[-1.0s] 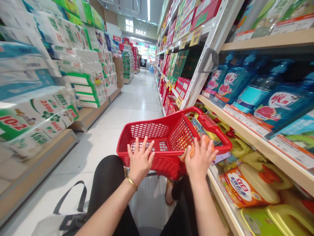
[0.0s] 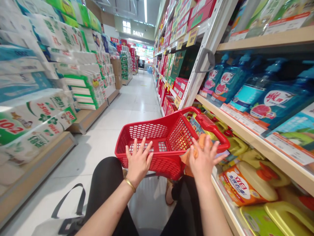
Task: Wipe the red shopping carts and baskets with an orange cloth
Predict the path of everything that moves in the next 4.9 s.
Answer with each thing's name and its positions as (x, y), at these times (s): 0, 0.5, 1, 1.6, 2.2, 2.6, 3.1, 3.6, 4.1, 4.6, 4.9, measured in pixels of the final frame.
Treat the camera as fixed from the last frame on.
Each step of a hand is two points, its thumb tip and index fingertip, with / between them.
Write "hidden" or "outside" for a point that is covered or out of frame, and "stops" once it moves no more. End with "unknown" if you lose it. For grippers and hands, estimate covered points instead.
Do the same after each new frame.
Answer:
orange cloth: (197, 150) (174, 154) (184, 151) (187, 152) (193, 152) (208, 145) (213, 145) (216, 148) (213, 149) (207, 148) (207, 147)
right hand: (191, 147)/(192, 140) (167, 154)/(166, 145) (176, 151)/(174, 143) (178, 152)/(177, 144) (182, 154)/(180, 144) (196, 148)/(197, 138) (201, 146)/(201, 138) (213, 144)/(213, 135) (203, 145)/(201, 137) (195, 149)/(194, 140) (190, 149)/(189, 140)

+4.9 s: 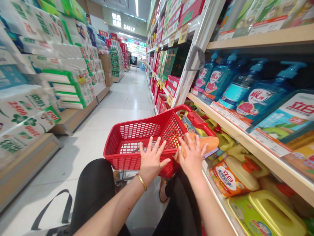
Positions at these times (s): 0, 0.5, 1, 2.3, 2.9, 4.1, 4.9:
red shopping cart: (156, 140) (154, 139) (153, 137) (127, 122) (130, 124) (143, 131) (148, 132)
orange cloth: (198, 144) (200, 148) (198, 142) (143, 143) (154, 125) (162, 145) (166, 146)
right hand: (182, 147)/(181, 138) (197, 142)/(195, 134) (195, 138)/(192, 132) (140, 141)/(132, 134) (153, 114)/(151, 116) (162, 138)/(160, 129) (168, 140)/(167, 131)

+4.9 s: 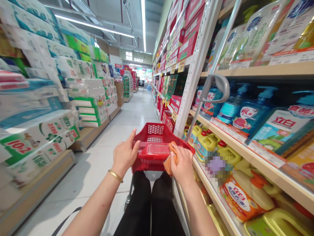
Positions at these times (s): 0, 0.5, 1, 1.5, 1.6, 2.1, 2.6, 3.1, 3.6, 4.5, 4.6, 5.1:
red shopping cart: (156, 146) (156, 148) (160, 150) (155, 154) (156, 153) (160, 154) stops
orange cloth: (172, 159) (173, 163) (166, 160) (166, 160) (169, 160) (174, 162) (178, 163) (174, 164) (172, 162) (167, 160) (168, 159) (167, 163)
left hand: (138, 142)/(135, 130) (131, 148)/(130, 134) (139, 150)/(137, 135) (140, 149)/(140, 134) (142, 149)/(141, 135) (143, 149)/(142, 135) (144, 149)/(143, 136) stops
right hand: (174, 153)/(172, 145) (175, 158)/(173, 148) (164, 158)/(165, 143) (163, 157)/(162, 145) (166, 156)/(165, 144) (172, 155)/(172, 145) (175, 156)/(175, 146) (172, 155)/(171, 145) (164, 157)/(164, 147) (151, 158)/(152, 146) (156, 158)/(156, 146) (148, 159)/(148, 147)

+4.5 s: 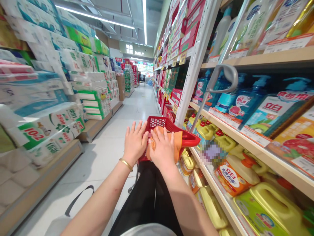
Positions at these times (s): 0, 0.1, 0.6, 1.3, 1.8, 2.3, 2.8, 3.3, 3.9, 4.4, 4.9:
orange cloth: (167, 142) (167, 141) (167, 144) (172, 144) (170, 145) (171, 145) (170, 145) (175, 144) (172, 142) (172, 143) (178, 142)
left hand: (147, 133)/(146, 122) (147, 133)/(147, 122) (146, 133)/(146, 122) (148, 134)/(147, 124) (148, 134)/(147, 124) (150, 137)/(151, 127) stops
right hand: (152, 140)/(153, 130) (157, 140)/(157, 131) (150, 141)/(149, 131) (165, 139)/(165, 130) (156, 140)/(155, 132) (155, 139)/(156, 130) (153, 139)/(154, 130) (159, 138)/(160, 131) (155, 140)/(156, 130) (157, 141)/(157, 131) (165, 140)/(165, 132)

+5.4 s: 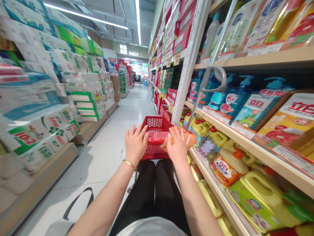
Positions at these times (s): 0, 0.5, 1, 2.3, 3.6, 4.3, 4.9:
orange cloth: (179, 140) (179, 141) (178, 141) (176, 140) (166, 141) (176, 142) (177, 142)
right hand: (169, 136)/(169, 129) (174, 134)/(174, 128) (171, 135)/(170, 129) (164, 136)/(163, 129) (151, 140)/(150, 132) (170, 136)/(169, 130) (171, 135)/(171, 128)

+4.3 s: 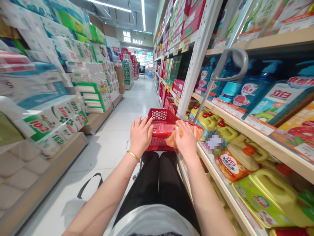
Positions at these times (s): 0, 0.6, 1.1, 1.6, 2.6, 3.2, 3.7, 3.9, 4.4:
orange cloth: (183, 135) (183, 135) (178, 136) (173, 134) (175, 133) (171, 134) (176, 134) (176, 135) (172, 135)
right hand: (176, 129)/(175, 123) (177, 128)/(177, 121) (169, 130)/(169, 121) (157, 132)/(156, 123) (162, 132)/(161, 122) (155, 131)/(153, 122) (161, 131)/(162, 121) (166, 130)/(165, 121) (158, 133)/(157, 122)

